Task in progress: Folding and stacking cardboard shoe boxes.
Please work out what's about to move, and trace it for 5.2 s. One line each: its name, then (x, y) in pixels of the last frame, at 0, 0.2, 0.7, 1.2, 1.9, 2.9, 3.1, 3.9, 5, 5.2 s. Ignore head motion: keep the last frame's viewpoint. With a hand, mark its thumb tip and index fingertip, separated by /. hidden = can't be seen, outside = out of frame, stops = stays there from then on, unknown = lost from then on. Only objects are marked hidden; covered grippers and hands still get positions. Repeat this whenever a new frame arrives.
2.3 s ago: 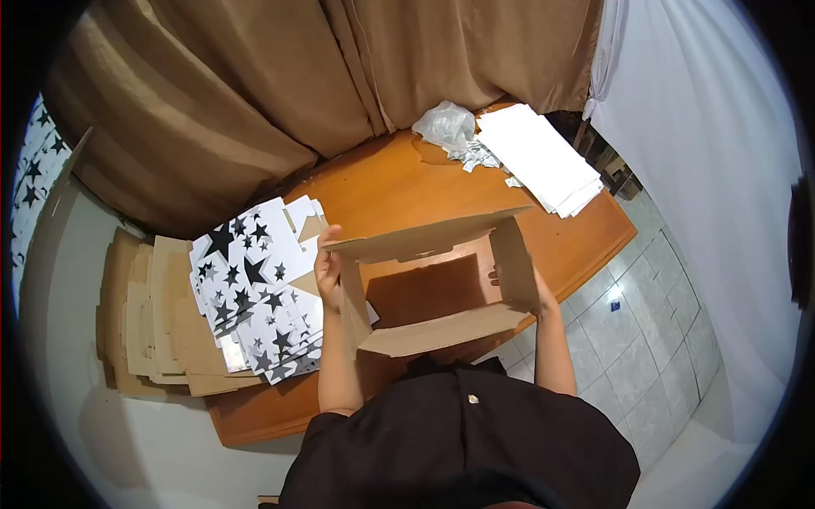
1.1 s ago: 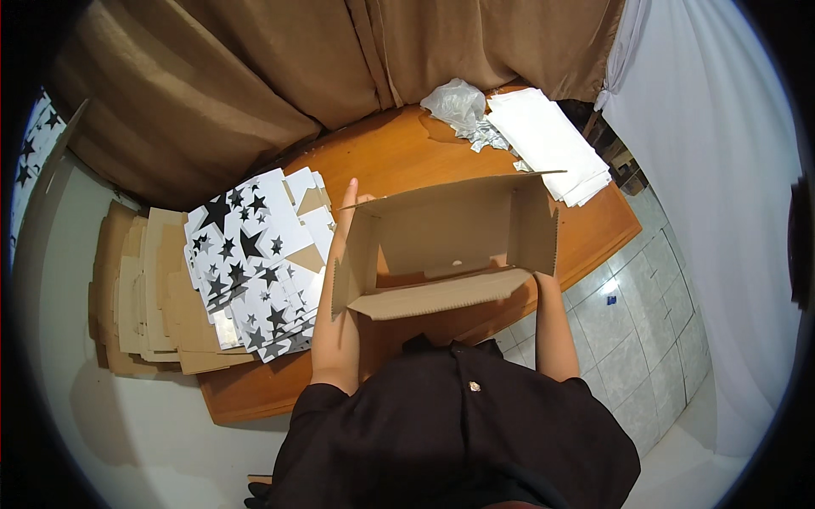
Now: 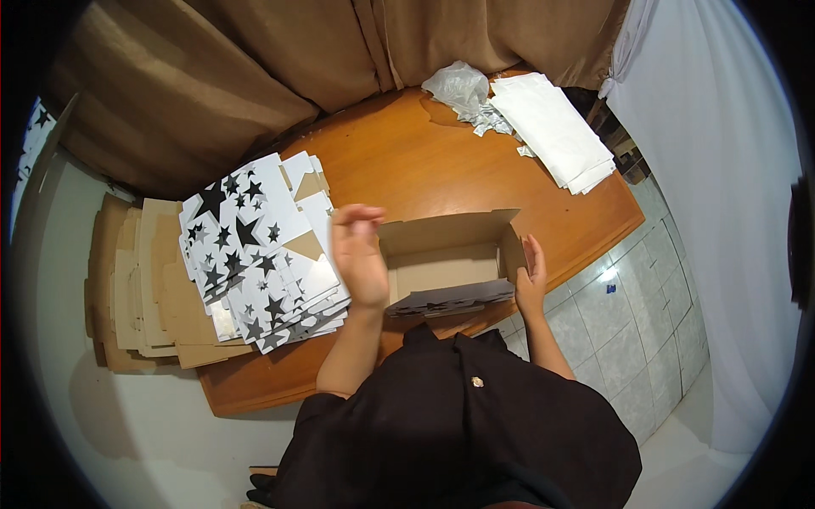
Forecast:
white shoe box with black stars: (448, 265) (455, 266) (450, 268) (444, 269) (446, 272) (446, 270) (447, 270) (446, 225) (477, 195) (478, 195)
left hand: (361, 224)/(364, 202) (459, 230)/(450, 199) (435, 296)/(431, 283) (386, 253)/(389, 232) (408, 276)/(372, 244) (405, 286)/(378, 258) (405, 287)/(381, 257) (436, 271)/(416, 242) (461, 252)/(456, 241) (463, 242)/(459, 227)
right hand: (518, 269)/(530, 235) (527, 266)/(532, 238) (535, 262)/(539, 236) (497, 279)/(498, 248) (504, 286)/(494, 272) (496, 278)/(514, 253) (494, 280)/(504, 259) (502, 266)/(497, 250) (537, 218)/(538, 209) (530, 232)/(534, 226)

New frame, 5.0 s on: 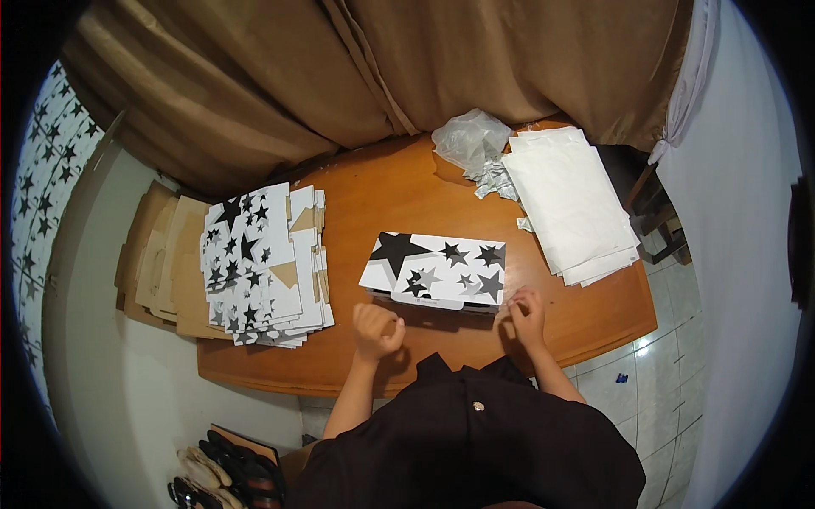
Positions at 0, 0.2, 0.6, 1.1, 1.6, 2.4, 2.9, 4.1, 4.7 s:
white shoe box with black stars: (434, 270) (436, 270) (442, 271) (453, 272) (450, 263) stops
white tissue paper sheet: (568, 201) (568, 201) (568, 201) (568, 201) (568, 201) (559, 216) (517, 275) (455, 275) (454, 274)
left hand: (399, 322)/(393, 310) (407, 311)/(407, 297) (416, 290)/(422, 262) (395, 234)/(390, 217) (420, 326)/(409, 308) (472, 288)/(466, 280) (501, 278)/(495, 274) (457, 292)/(469, 277) (465, 298)/(466, 293)
right hand: (510, 305)/(517, 295) (493, 319)/(500, 314) (501, 316)/(500, 309) (515, 327)/(515, 317) (516, 309)/(516, 299) (559, 267)/(560, 266) (545, 299)/(550, 283) (537, 245)/(541, 237) (535, 229)/(535, 225)

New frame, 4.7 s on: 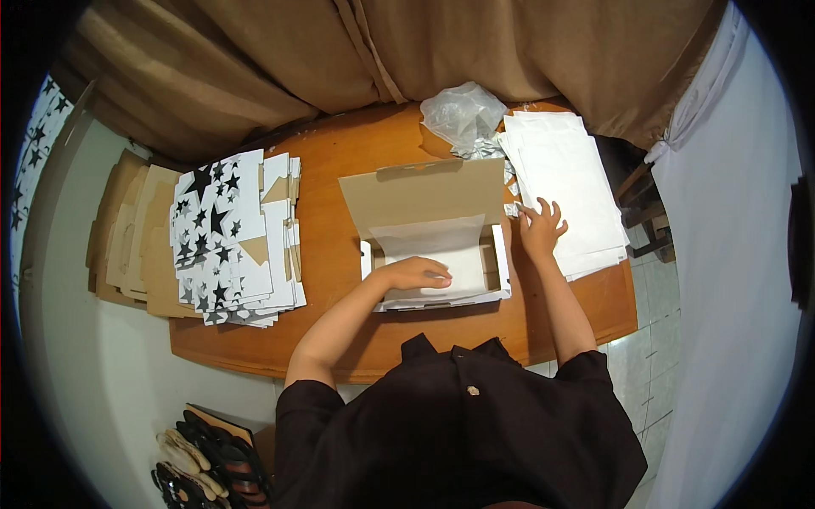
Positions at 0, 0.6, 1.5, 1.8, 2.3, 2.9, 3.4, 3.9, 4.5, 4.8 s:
white tissue paper sheet: (436, 260) (439, 260) (433, 259) (432, 280) (428, 283) (435, 277) (432, 284) (435, 282) (429, 273) (421, 280)
small silica gel packet: (514, 213) (520, 230) (460, 258) hidden hidden hidden hidden hidden hidden hidden
left hand: (446, 286)/(447, 279) (430, 265)/(427, 259) (411, 243)/(418, 213) (415, 279)/(418, 273) (412, 290)/(411, 283) (434, 304)/(426, 281) (417, 299)/(424, 269) (413, 298)/(437, 276) (413, 306)/(412, 294) (407, 315)/(401, 290)
right hand: (523, 217)/(523, 212) (516, 234)/(518, 229) (455, 285)/(452, 279) (464, 292)/(463, 286) (453, 280)/(448, 272) (452, 284)/(460, 280) (445, 276)/(457, 265) (450, 278)/(444, 257) (443, 252)/(443, 252) (450, 263)/(441, 255)

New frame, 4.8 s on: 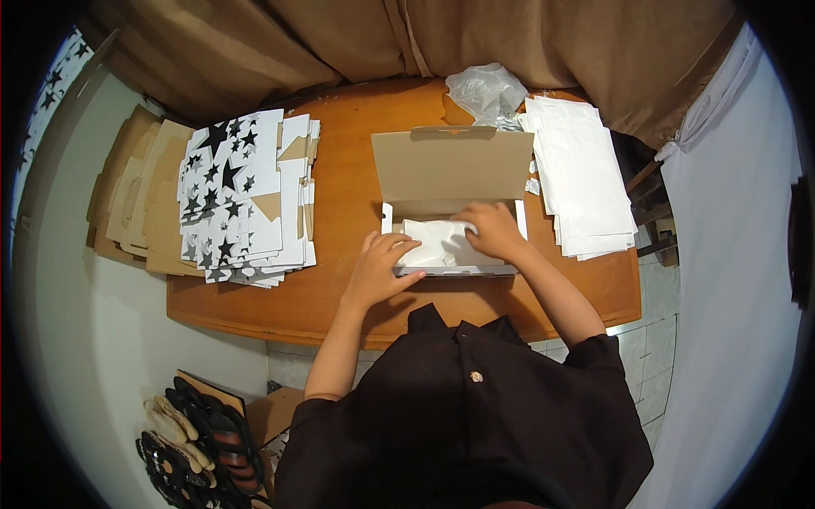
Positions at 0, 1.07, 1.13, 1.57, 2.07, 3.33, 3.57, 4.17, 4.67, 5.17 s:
white shoe box with black stars: (452, 209) (457, 228) (458, 226) (459, 225) (458, 223) (459, 216) (458, 216) (449, 223) (418, 213) (340, 208)
left hand: (425, 276)/(420, 251) (438, 281)/(442, 277) (439, 284)/(443, 281) (429, 258)/(421, 241) (426, 258)/(421, 245) (450, 259)/(441, 238) (449, 257)/(440, 237) (425, 255)/(423, 239) (441, 261)/(411, 248) (355, 307)/(323, 266)
right hand: (470, 229)/(461, 221) (492, 255)/(533, 226) (494, 259)/(530, 233) (492, 262)/(509, 249) (493, 264)/(506, 249) (468, 266)/(467, 257) (469, 258)/(470, 246) (488, 253)/(490, 239) (482, 215)/(485, 203) (408, 305)/(475, 252)

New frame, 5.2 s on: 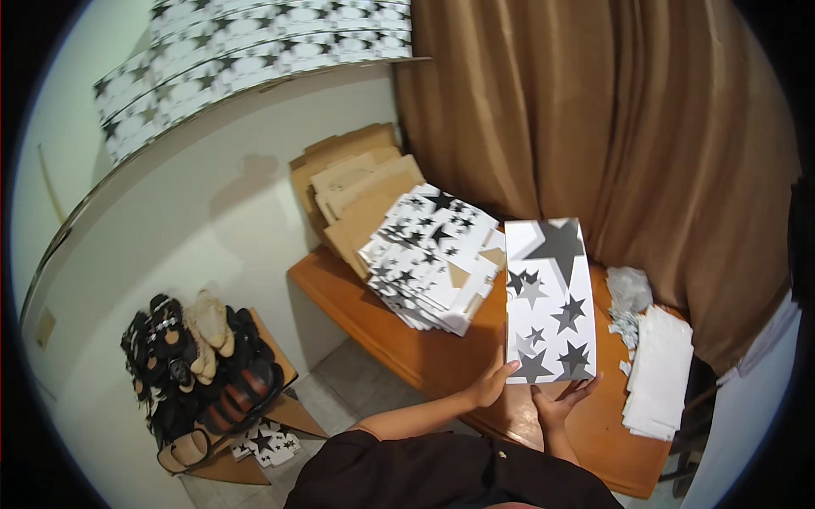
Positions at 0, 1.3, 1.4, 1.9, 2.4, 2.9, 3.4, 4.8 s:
white shoe box with black stars: (549, 303) (97, 99) (100, 85) (122, 54) (132, 45) hidden hidden hidden
white shoe box with black stars: (433, 246) (433, 246) (433, 246) (433, 246) (433, 246) (433, 246) (433, 246) (406, 290)
left hand: (514, 363)/(503, 331) (73, 135)/(56, 126) (76, 135)/(60, 124) (134, 150)/(124, 129) (134, 156)/(127, 133) (210, 271)/(199, 256) (345, 351)/(344, 337) (358, 296)/(359, 289)
right hand: (538, 385)/(597, 369) (123, 110)/(104, 87) (120, 89)/(110, 61) (130, 49)/(137, 21) (138, 68)/(144, 43) (256, 230)/(253, 215) (412, 326)/(413, 316) (387, 331)/(395, 323)

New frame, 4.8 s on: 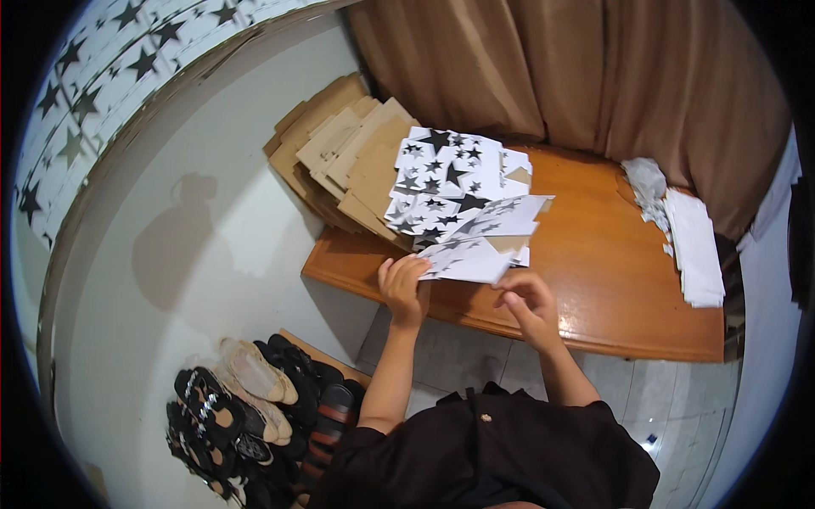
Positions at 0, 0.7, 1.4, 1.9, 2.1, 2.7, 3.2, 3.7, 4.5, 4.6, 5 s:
white shoe box with black stars: (478, 242) (654, 248) (680, 224) (649, 243) (639, 246) (646, 249) (638, 252) (633, 247) (650, 230) stops
left hand: (431, 271)/(429, 263) (481, 250)/(466, 234) (536, 221)/(546, 229) (527, 234)/(547, 238) (527, 237)/(542, 239) (550, 234)/(559, 243) (543, 228)/(554, 235) (543, 240)/(545, 243) (606, 260)/(601, 220) (606, 255)/(596, 232) (602, 275)/(580, 266)
right hand: (504, 296)/(504, 283) (678, 263)/(664, 250) (675, 266)/(663, 257) (656, 262)/(651, 258) (648, 241)/(641, 239) (653, 274)/(643, 278) (652, 272)/(639, 274) (663, 271)/(652, 269) (656, 291)/(668, 266) (660, 291)/(670, 269) (658, 277)/(656, 265)

